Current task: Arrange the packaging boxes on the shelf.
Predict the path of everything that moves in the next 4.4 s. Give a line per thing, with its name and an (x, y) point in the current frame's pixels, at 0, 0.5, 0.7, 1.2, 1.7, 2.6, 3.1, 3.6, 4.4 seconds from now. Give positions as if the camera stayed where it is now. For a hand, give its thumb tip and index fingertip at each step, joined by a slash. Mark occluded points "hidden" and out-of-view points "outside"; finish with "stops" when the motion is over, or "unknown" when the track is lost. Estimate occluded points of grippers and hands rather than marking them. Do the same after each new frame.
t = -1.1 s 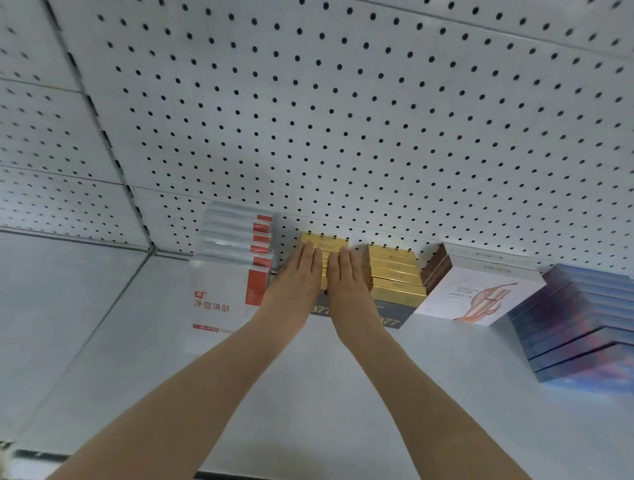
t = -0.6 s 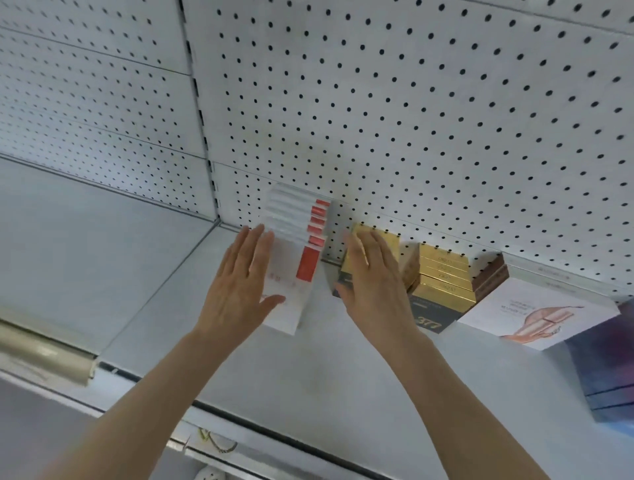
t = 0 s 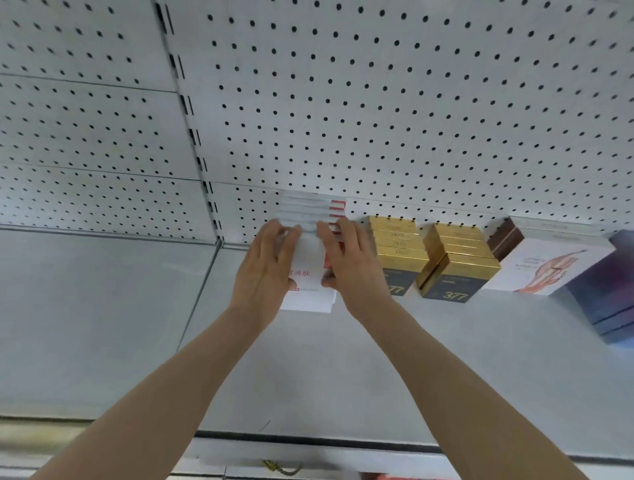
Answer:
stack of white boxes with red labels: (309, 253) (306, 253) (308, 253) (309, 241) stops
left hand: (292, 295)/(293, 233) (298, 275)/(299, 206) (285, 291)/(295, 227) (296, 261)/(301, 201) (301, 260)/(279, 194) (288, 265)/(281, 221) (294, 273)/(287, 237) (302, 276)/(296, 219) (290, 267)/(277, 217)
right hand: (326, 287)/(328, 227) (316, 284)/(323, 207) (318, 282)/(321, 217) (324, 265)/(323, 207) (319, 268)/(341, 196) (325, 269)/(350, 197) (316, 269)/(325, 199) (311, 265)/(328, 198) (314, 266)/(316, 222)

